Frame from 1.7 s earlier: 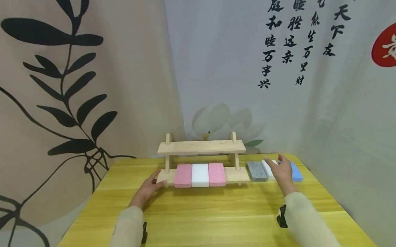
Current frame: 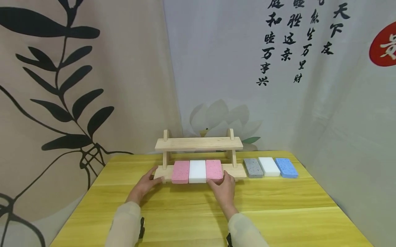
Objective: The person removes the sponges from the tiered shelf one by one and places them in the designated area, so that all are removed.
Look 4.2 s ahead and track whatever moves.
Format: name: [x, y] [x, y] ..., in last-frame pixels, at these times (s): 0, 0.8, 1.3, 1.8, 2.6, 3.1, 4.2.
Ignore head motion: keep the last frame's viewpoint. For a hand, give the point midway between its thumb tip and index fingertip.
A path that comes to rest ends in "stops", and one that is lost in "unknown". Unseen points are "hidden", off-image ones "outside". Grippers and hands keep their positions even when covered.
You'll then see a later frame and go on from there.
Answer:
pink sponge: [214, 171] [214, 170] [216, 170] [216, 170] [229, 169] [248, 170] [260, 179]
right hand: [213, 175] [212, 175] [214, 174] [213, 174] [228, 174] [247, 176] [259, 185]

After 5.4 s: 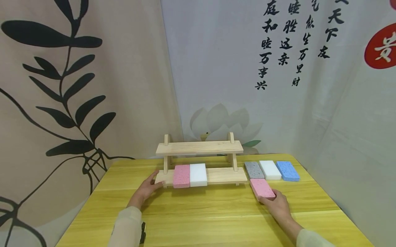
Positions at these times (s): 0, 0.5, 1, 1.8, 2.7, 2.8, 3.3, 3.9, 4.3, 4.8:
right hand: [262, 193] [263, 191] [256, 183] [222, 174] [201, 174] [199, 175] [194, 176] [193, 177] [195, 177] [198, 177]

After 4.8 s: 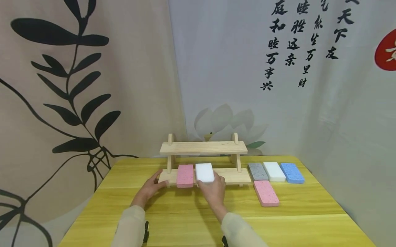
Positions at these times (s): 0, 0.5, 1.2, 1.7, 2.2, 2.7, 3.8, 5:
white sponge: [205, 174] [211, 175] [221, 175] [229, 175] [244, 176] [259, 176] [284, 184] [286, 193]
right hand: [201, 177] [208, 178] [219, 178] [228, 178] [243, 178] [259, 180] [282, 186] [286, 193]

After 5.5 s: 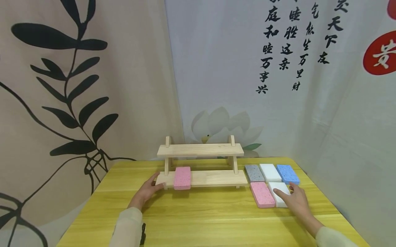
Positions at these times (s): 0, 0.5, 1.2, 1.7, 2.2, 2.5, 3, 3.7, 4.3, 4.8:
pink sponge: [183, 178] [183, 178] [183, 178] [183, 178] [183, 178] [182, 177] [182, 177] [187, 177] [196, 176] [210, 177]
right hand: [278, 186] [256, 179] [222, 177] [200, 179] [186, 179] [180, 180] [178, 181] [183, 181] [194, 179] [209, 180]

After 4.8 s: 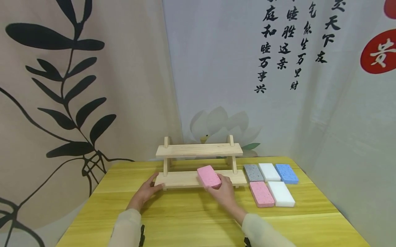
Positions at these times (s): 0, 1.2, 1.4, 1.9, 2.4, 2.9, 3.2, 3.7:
pink sponge: [209, 177] [247, 177] [253, 178] [267, 180] [281, 181] [293, 184] [299, 186] [301, 188]
right hand: [208, 181] [247, 181] [254, 181] [267, 183] [281, 185] [293, 187] [299, 188] [301, 190]

